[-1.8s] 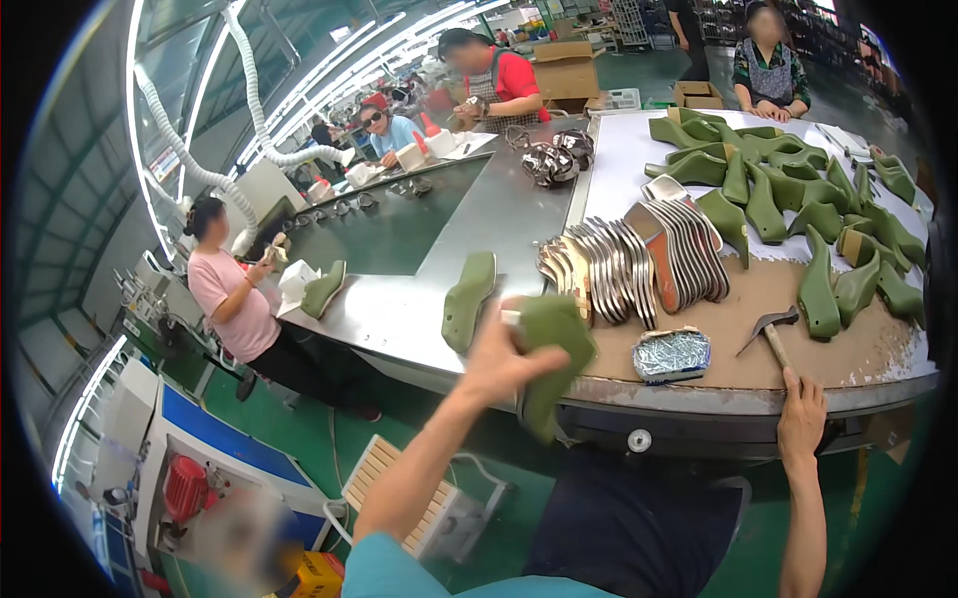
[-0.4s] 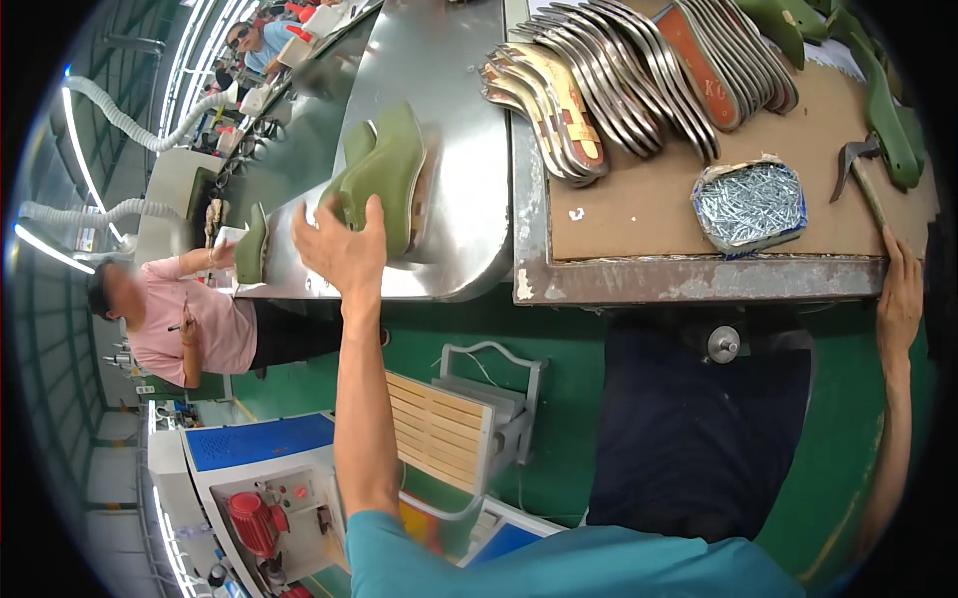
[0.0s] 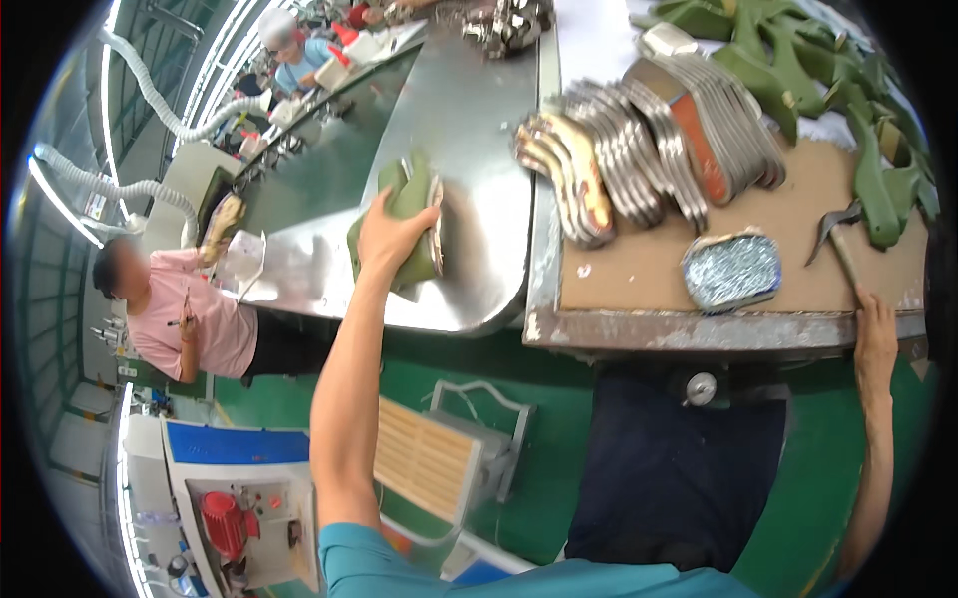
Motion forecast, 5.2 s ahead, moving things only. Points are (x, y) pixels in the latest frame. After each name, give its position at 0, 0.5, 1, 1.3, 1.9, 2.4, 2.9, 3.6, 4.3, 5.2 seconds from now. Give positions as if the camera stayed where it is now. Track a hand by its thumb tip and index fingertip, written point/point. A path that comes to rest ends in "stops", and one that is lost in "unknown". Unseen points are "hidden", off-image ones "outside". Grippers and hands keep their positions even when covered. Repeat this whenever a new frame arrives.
hammer with wooden handle: (843, 251) (761, 325) hidden (742, 353) (684, 399) (691, 396) (717, 411) (723, 374) (813, 409) (853, 252)
green shoe last with insole: (418, 221) (489, 289) (468, 293) (487, 318) (473, 343) (516, 349) (515, 349) (525, 354) (503, 344) (417, 235)
left hand: (428, 217)/(406, 186) (463, 250)/(523, 242) (469, 247)/(511, 243) (506, 282)/(526, 270) (498, 307)/(524, 283) (521, 306)/(532, 277) (519, 312)/(532, 283) (516, 322)/(533, 298) (454, 315)/(492, 294) (442, 244)/(389, 223)
right hand: (864, 318)/(862, 288) (752, 449)/(771, 375) (878, 479)/(860, 447) (700, 443)/(750, 402) (658, 451)/(694, 434) (675, 459)/(710, 434) (684, 466)/(716, 450) (700, 448)/(732, 409) (713, 490)/(723, 472) (861, 326)/(867, 291)

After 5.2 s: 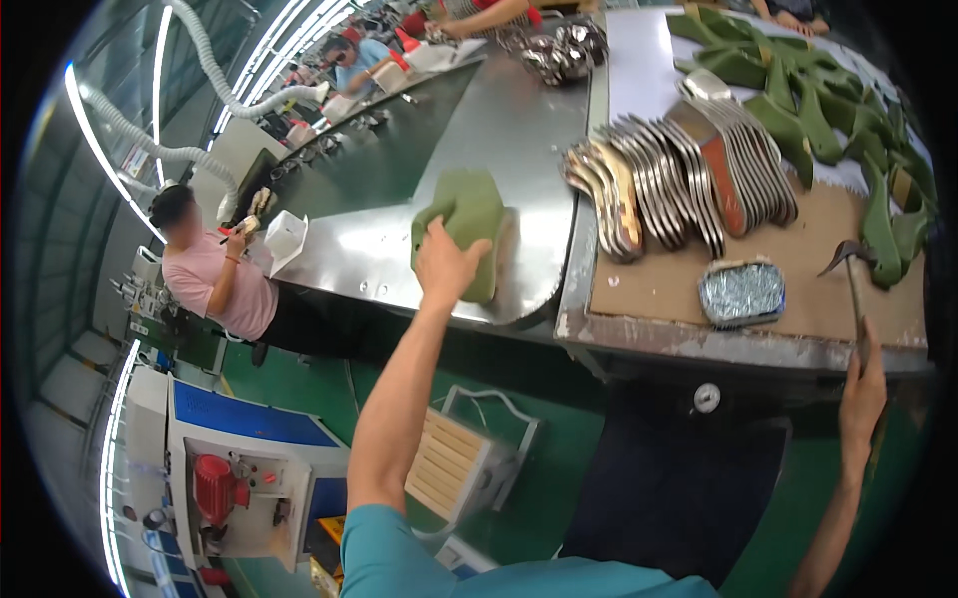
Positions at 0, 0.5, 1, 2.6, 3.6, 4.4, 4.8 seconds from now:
hammer with wooden handle: (855, 287) hidden hidden (857, 317) stops
green shoe last with insole: (473, 232) (475, 237) (420, 220) (389, 221) stops
green shoe last with insole: (430, 217) (471, 222) (427, 199) (353, 229) stops
green shoe last: (879, 227) hidden hidden (883, 187) (746, 374) (684, 395) (687, 396)
silver-edged insole: hidden hidden hidden (590, 124) (693, 309) (649, 366) (654, 367)
left hand: (489, 246)/(443, 221) (474, 233)/(423, 228) (409, 215)/(380, 220) (594, 125)/(544, 112) (594, 302)/(596, 260) (744, 280)/(741, 278) (751, 284)/(744, 271)

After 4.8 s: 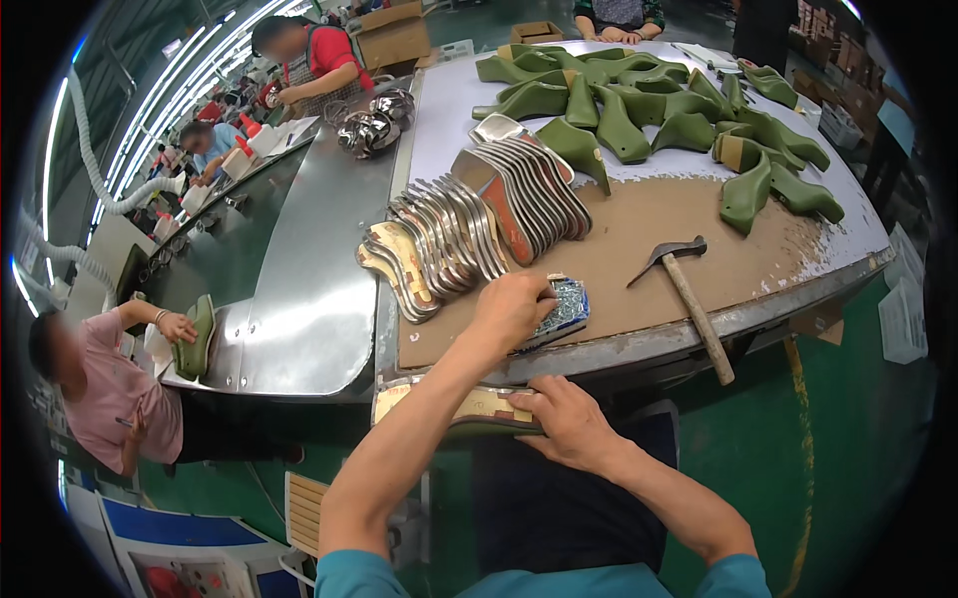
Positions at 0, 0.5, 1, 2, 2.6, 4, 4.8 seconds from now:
hammer with wooden handle: (684, 293) (684, 293) (684, 293) (620, 400) (652, 408) (773, 380) (617, 416)
green shoe last: (482, 426) (482, 426) (512, 426) (532, 423) (508, 424) stops
left hand: (554, 302)/(544, 292) (542, 299)/(533, 294) (514, 396)/(517, 386) (535, 404)/(528, 395) (522, 433)/(519, 388) (522, 429)/(515, 387) (526, 431)/(508, 383)
right hand: (525, 438)/(514, 397) (522, 433)/(511, 396) (571, 408)/(581, 357) (651, 458)/(647, 414) (656, 466)/(673, 421) (692, 466)/(701, 439) (606, 481)/(630, 436)

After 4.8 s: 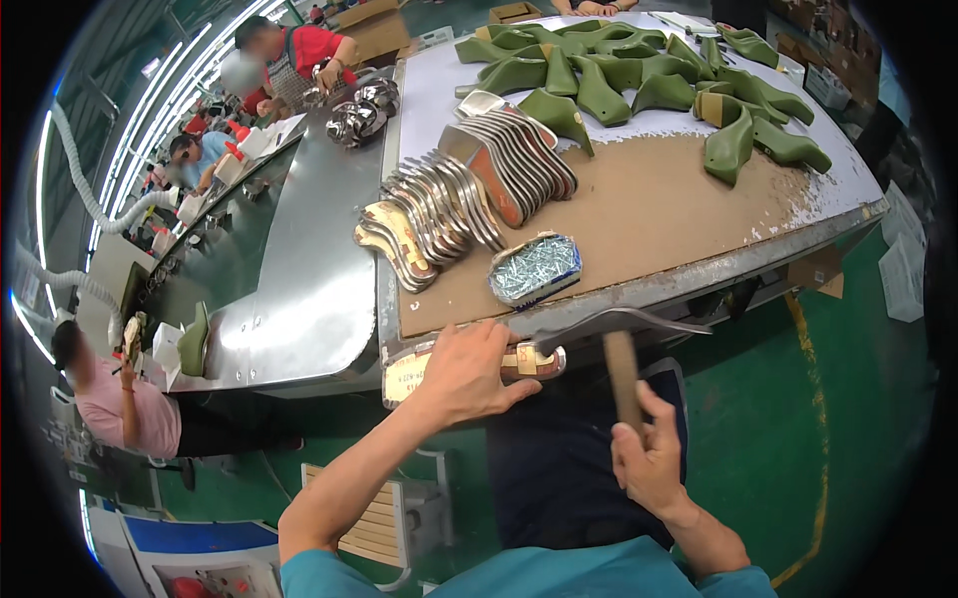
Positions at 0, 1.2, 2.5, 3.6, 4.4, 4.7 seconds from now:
hammer with wooden handle: (621, 362) (722, 238) (745, 229) stops
green shoe last: (516, 377) (344, 280) (267, 303) stops
green shoe last: hidden hidden hidden (568, 247) (483, 369) (490, 378)
silver-edged insole: hidden hidden (429, 135) (556, 314) (456, 380) (476, 381)
left hand: (533, 387)/(510, 340) (356, 287)/(325, 258) (452, 143)/(470, 142) (521, 267)/(563, 252) (383, 375)/(375, 354) (483, 290)/(482, 272)
right hand: (617, 432)/(636, 384) (739, 291)/(740, 257) (571, 139)/(567, 136) (550, 150)/(560, 120) (543, 387)/(529, 349) (548, 386)/(527, 358)

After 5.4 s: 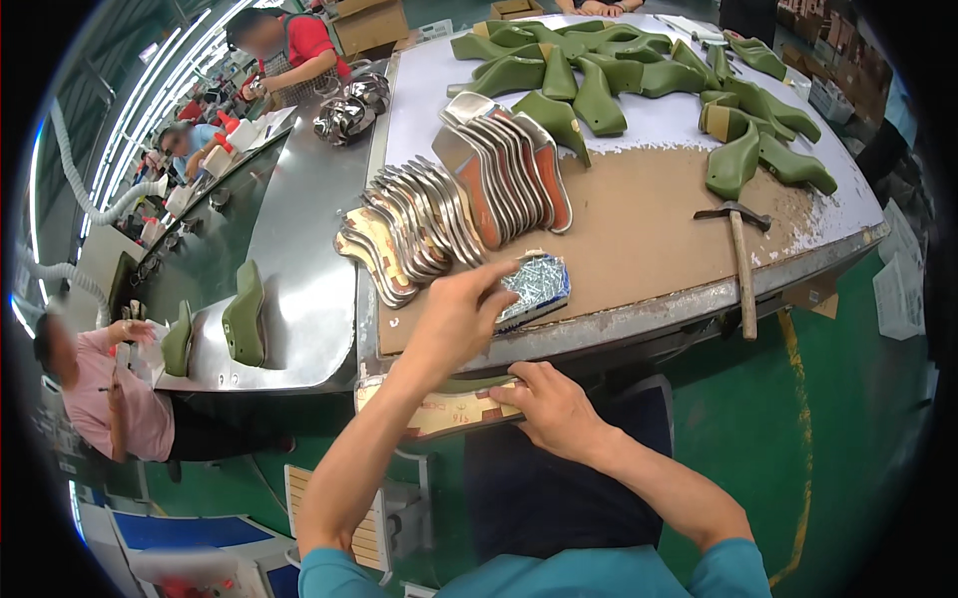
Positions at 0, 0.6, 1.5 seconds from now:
hammer with wooden handle: (741, 254) (744, 237) (614, 376)
green shoe last: (464, 389) (457, 414) (455, 406)
left hand: (507, 301)/(507, 284) (511, 392)/(512, 383) (513, 415)/(507, 373)
right hand: (520, 410)/(495, 389) (752, 282)/(752, 253) (638, 445)/(642, 394)

